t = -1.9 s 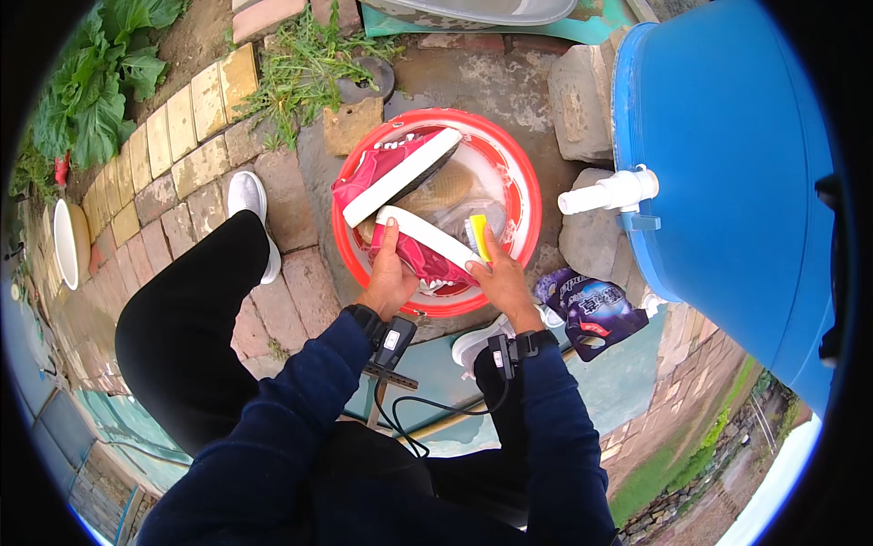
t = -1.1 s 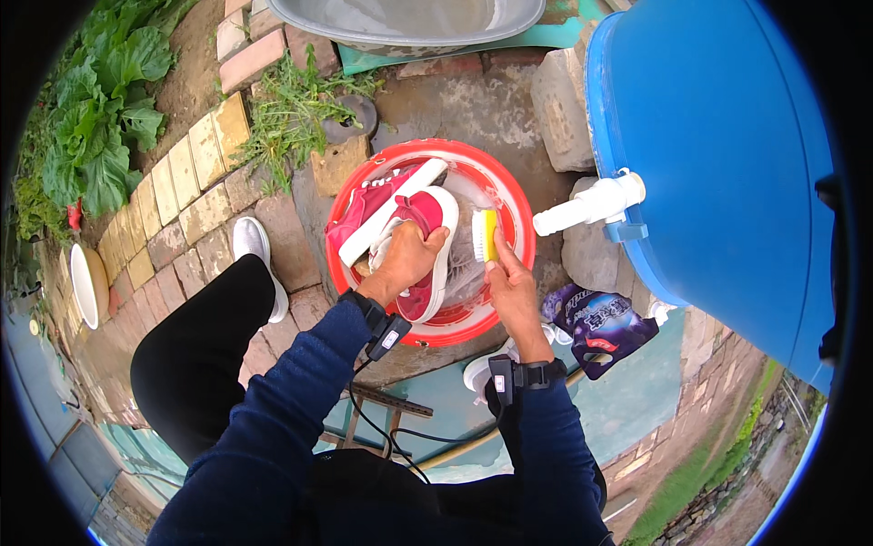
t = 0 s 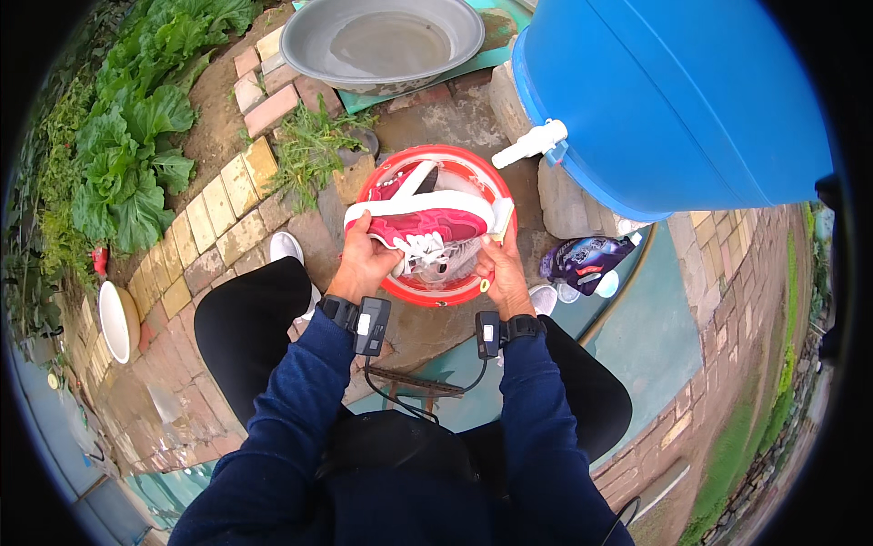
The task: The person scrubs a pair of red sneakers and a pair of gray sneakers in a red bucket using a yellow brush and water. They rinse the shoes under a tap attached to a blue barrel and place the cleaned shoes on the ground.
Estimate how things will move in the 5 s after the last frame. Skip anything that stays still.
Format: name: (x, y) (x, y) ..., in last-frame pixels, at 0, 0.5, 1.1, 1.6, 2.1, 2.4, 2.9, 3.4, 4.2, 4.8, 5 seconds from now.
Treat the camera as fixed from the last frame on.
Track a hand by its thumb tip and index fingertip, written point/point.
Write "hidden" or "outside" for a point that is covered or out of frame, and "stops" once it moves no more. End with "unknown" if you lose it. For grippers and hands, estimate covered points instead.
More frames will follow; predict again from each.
red sneaker with white laces: (420, 228) (437, 245) (442, 256) (451, 222) (448, 228) (446, 227) (444, 221) (442, 222) (441, 230) (438, 242) (432, 247)
yellow scrub brush: (498, 222) (498, 215) (478, 247) (479, 244) (482, 247) (481, 241) (477, 244) (474, 244) (474, 204) (496, 219) (465, 205)
left hand: (368, 208)/(389, 207) (416, 241)/(418, 231) (419, 231)/(413, 248) (458, 239)/(431, 198) (451, 252)/(430, 208) (454, 248)/(431, 202) (453, 243)/(452, 203) (450, 246)/(449, 209) (452, 253)/(453, 214) (440, 228)/(428, 218) (421, 224)/(436, 236)
right hand: (482, 237)/(503, 210) (491, 222)/(486, 223) (456, 254)/(459, 253) (465, 259)/(470, 256) (466, 255)/(473, 256) (464, 248)/(464, 252) (470, 254)/(465, 258) (468, 258)/(470, 251) (476, 226)/(478, 205) (498, 240)/(503, 219) (470, 221)/(473, 203)

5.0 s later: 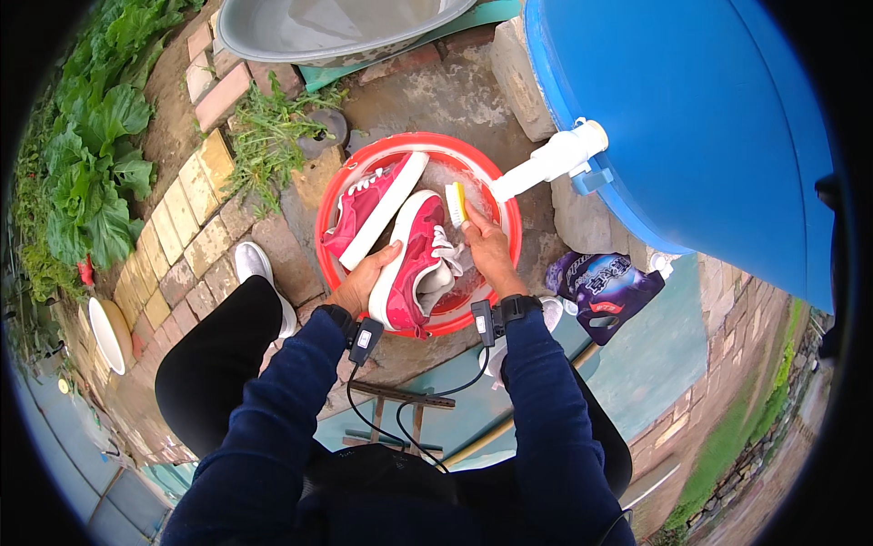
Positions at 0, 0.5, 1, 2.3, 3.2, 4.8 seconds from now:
red sneaker with white laces: (415, 263) (402, 268) (405, 271) (426, 232) (433, 227) (395, 239)
yellow scrub brush: (457, 205) (463, 209) (441, 212) (471, 255) (487, 256) (522, 219)
left hand: (399, 237)/(420, 245) (380, 252)/(382, 254) (388, 261)/(392, 267) (430, 266)/(424, 220) (435, 260)/(437, 210) (409, 289)/(362, 200)
right hand: (463, 226)/(467, 202) (468, 229)/(474, 203) (450, 237)/(454, 207) (459, 277)/(471, 260) (476, 277)/(489, 256) (492, 238)/(486, 223)

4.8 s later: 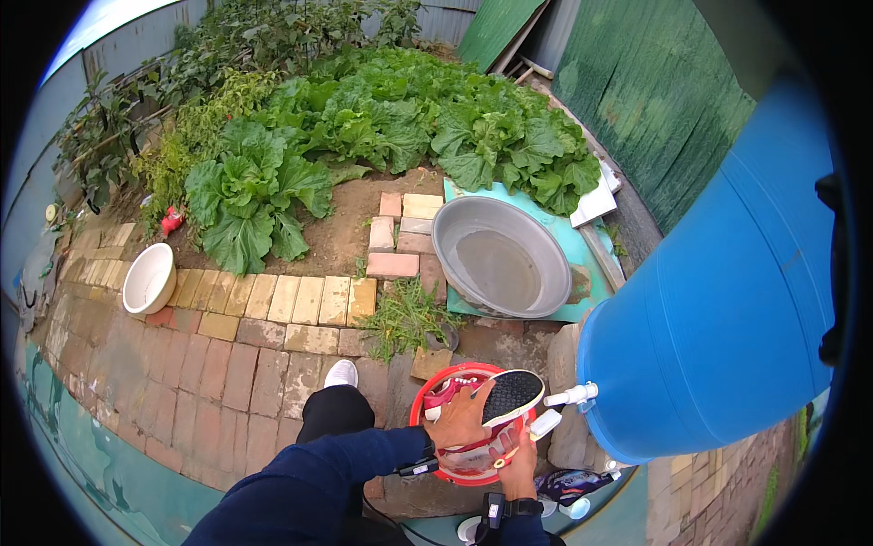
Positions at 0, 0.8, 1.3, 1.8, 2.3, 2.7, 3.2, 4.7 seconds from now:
red sneaker with white laces: (496, 404) (528, 419) (529, 418) (526, 423) (532, 421) (534, 425) (528, 418) (527, 419)
yellow scrub brush: (543, 426) (570, 412) (541, 445) (546, 440) (552, 439) (558, 442) (549, 440) (551, 442)
left hand: (488, 431)/(492, 381) (514, 420)/(525, 439) (506, 425)/(519, 440) (512, 436)/(518, 446) (521, 417)/(525, 406) (511, 411)/(510, 422) (516, 425)/(523, 433) (515, 431)/(520, 439)
right hand: (527, 429)/(521, 426) (567, 411)/(544, 398) (567, 411)/(544, 396) (564, 414)/(540, 399) (567, 413)/(546, 398) (574, 413)/(550, 398) (574, 407)/(549, 392) (560, 405)/(540, 394)

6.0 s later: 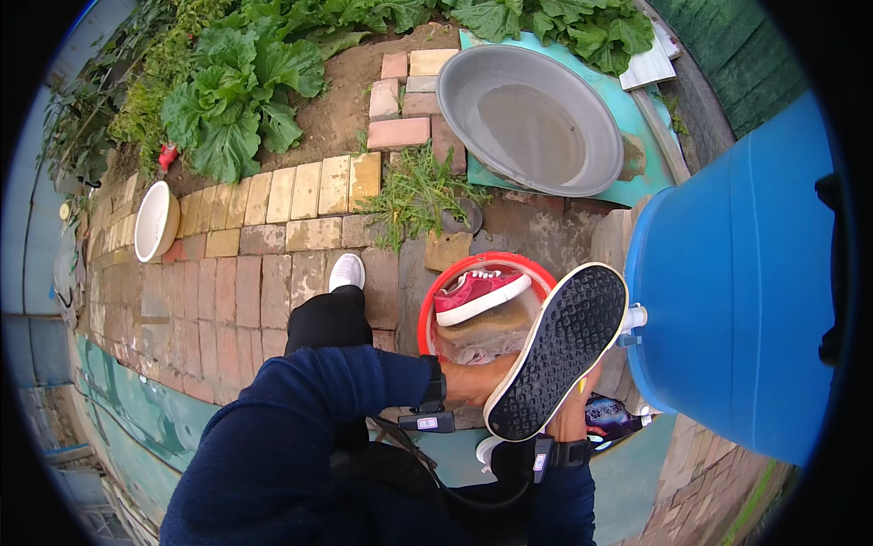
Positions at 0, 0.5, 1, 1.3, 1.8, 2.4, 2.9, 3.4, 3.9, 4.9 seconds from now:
red sneaker with white laces: (557, 352) (554, 351) (553, 306) (559, 299) (574, 310) (545, 317) (533, 318) (523, 336) (516, 334) (521, 282)
yellow scrub brush: (582, 384) (576, 385) (627, 323) (603, 313) (572, 388) (555, 391) hidden hidden hidden (528, 382)
left hand: (548, 364)/(556, 370) (552, 366)/(561, 364) (519, 306)/(535, 326) (533, 301)/(526, 300) (524, 293)/(514, 286) (512, 322)/(531, 293) (502, 248)/(489, 244) (528, 286)/(516, 269) (533, 271)/(514, 278) (496, 206)/(507, 229)
right hand: (597, 342)/(575, 323) (599, 341)/(571, 322) (598, 324)/(591, 305) (581, 328)/(567, 309) (592, 338)/(578, 310) (575, 337)/(551, 313) (579, 336)/(551, 311) (572, 331)/(531, 310) (550, 331)/(524, 319) (541, 336)/(539, 330)

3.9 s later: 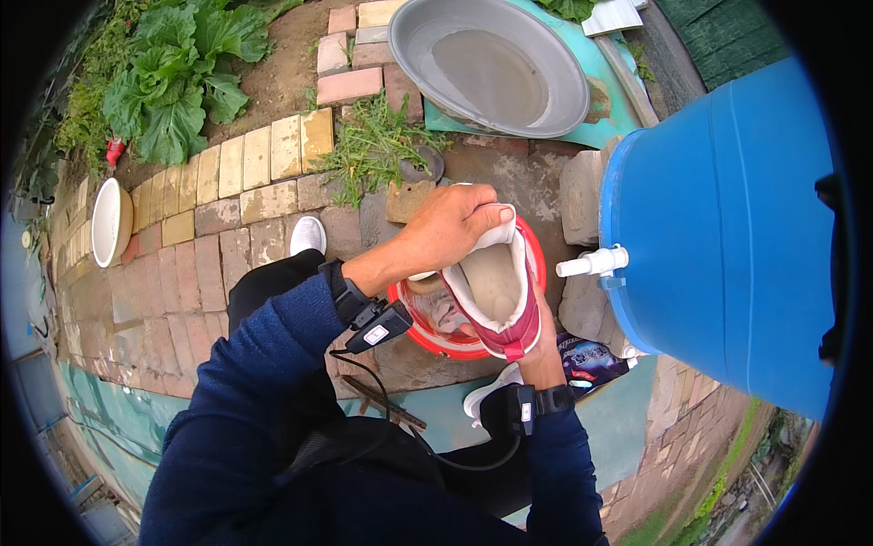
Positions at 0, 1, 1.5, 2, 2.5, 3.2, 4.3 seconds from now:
red sneaker with white laces: (495, 283) (494, 227) (379, 152) (301, 166) (294, 165) stops
red sneaker with white laces: (436, 244) (436, 244) (436, 244) (436, 244) (436, 244) (455, 272) (454, 277)
yellow scrub brush: hidden (513, 333) (530, 262) (519, 275) (529, 290) (530, 329) (480, 281)
left hand: (509, 214)/(488, 224) (462, 149)/(475, 172) (371, 112)/(363, 123) (286, 159)/(281, 165) (416, 212)/(409, 214) (450, 309)/(445, 298) (460, 290)/(451, 290)
right hand: (529, 278)/(500, 266) (521, 283)/(517, 276) (515, 286)/(506, 272) (508, 297)/(500, 289) (517, 317)/(509, 304) (517, 350)/(514, 351) (488, 296)/(491, 270)

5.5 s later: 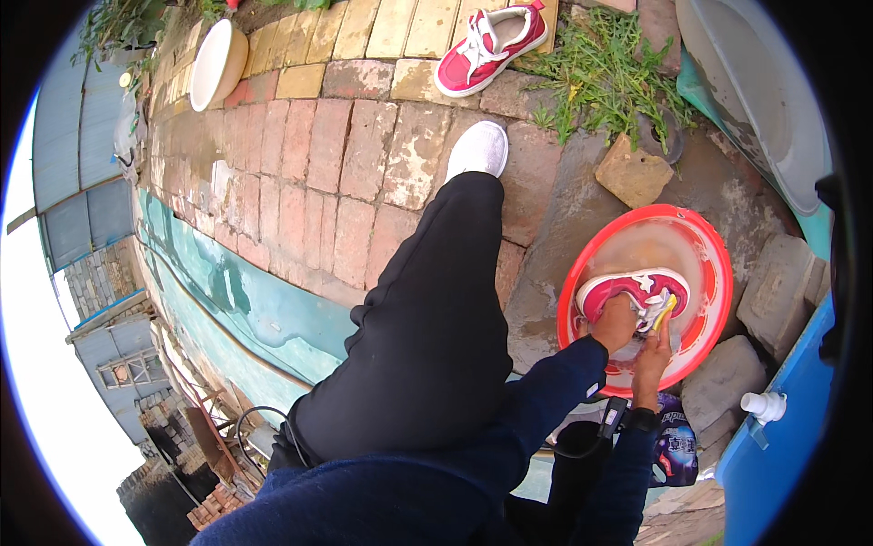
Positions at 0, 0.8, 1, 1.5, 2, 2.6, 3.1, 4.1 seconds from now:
red sneaker with white laces: (634, 298) (634, 292) (635, 289) (638, 286) (636, 286) (648, 308) (641, 316) (647, 319)
yellow scrub brush: (663, 313) (646, 288) (664, 285) (669, 286) (639, 315) (646, 319) (655, 337) (668, 329)
left hand: (634, 311)/(630, 303) (616, 299)/(613, 294) (618, 290)/(615, 285) (617, 282)/(614, 277) (618, 282)/(617, 274) (615, 302)/(609, 284) (607, 307)/(608, 281) (604, 306)/(624, 279)
right hand: (652, 333)/(668, 311) (641, 316)/(660, 292) (654, 315)/(669, 288) (653, 315)/(672, 289) (632, 331)/(653, 309) (621, 326)/(643, 321) (639, 355)/(660, 345) (659, 354)/(673, 335)

